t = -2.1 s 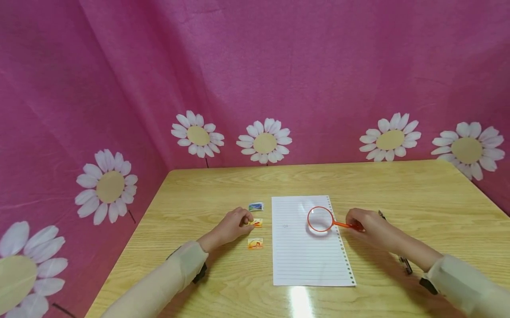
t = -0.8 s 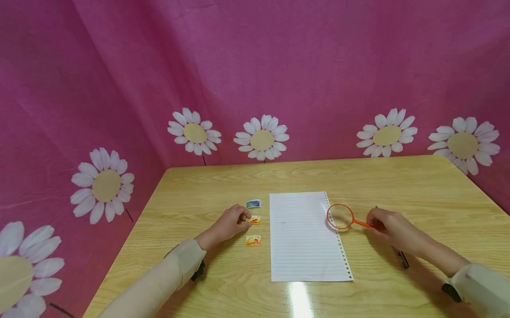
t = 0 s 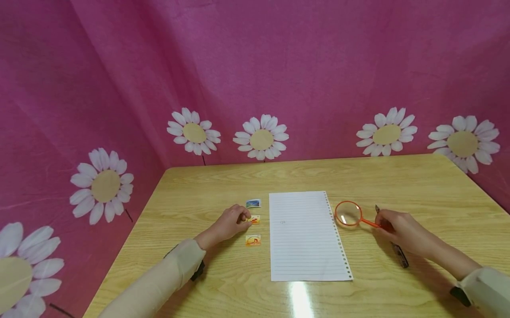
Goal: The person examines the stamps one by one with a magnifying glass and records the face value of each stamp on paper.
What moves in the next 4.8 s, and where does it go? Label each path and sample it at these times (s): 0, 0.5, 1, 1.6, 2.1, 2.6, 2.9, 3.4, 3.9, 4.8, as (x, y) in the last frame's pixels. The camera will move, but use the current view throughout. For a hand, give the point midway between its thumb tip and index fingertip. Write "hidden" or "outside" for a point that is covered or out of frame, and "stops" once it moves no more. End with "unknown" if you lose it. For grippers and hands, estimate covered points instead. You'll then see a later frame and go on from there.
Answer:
left hand: (254, 219) (254, 218) (254, 219) (254, 218) (254, 218) (253, 219) (254, 219) (261, 225) (266, 236) (278, 266)
right hand: (374, 225) (373, 226) (374, 227) (373, 228) (368, 231) (364, 236) (364, 237) (370, 229) (373, 221) (376, 215)

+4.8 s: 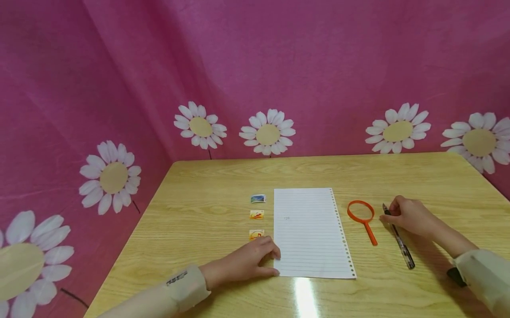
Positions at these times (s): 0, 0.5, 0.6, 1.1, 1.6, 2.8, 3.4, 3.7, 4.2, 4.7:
black pen: (398, 236) (398, 236) (398, 235) (403, 235) (405, 235) (402, 214) (418, 201) (420, 216) (418, 213) (405, 213)
right hand: (383, 214) (384, 213) (384, 213) (385, 208) (384, 206) (390, 205) (387, 208) (386, 210) (382, 210) (371, 211)

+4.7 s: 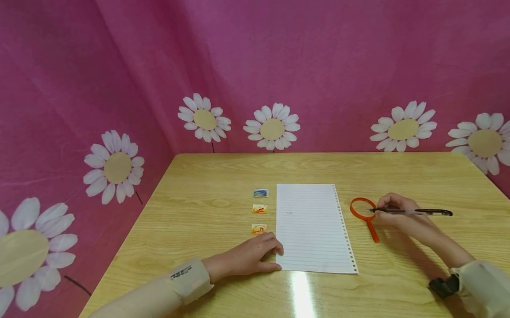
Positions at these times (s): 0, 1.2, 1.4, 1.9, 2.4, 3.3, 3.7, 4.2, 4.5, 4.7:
black pen: (410, 211) (370, 207) (360, 206) (346, 205) (339, 205) stops
right hand: (374, 209) (341, 207) (334, 206) (324, 206) (318, 209) (316, 208) stops

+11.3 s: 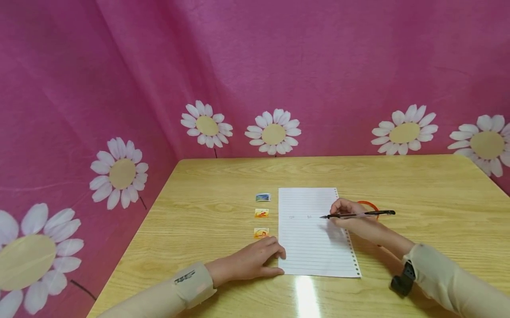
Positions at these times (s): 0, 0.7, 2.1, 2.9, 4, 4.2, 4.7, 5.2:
black pen: (358, 215) (378, 216) (426, 215) (428, 212) (411, 229) (409, 229) (400, 230) (400, 232)
right hand: (330, 215) (347, 214) (387, 209) (391, 205) (394, 202) (390, 203) (382, 206) (379, 208)

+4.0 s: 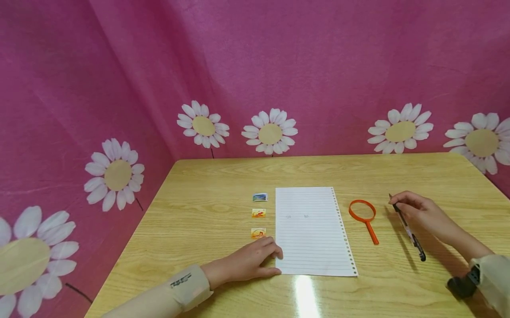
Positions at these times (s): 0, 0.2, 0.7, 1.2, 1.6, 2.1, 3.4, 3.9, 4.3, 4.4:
black pen: (407, 227) (405, 228) (396, 229) stops
left hand: (283, 261) (283, 261) (283, 261) (282, 261) (277, 244) (258, 209) (258, 195) stops
right hand: (390, 201) (386, 202) (378, 205) (375, 206) (376, 207) (377, 211) (369, 229) stops

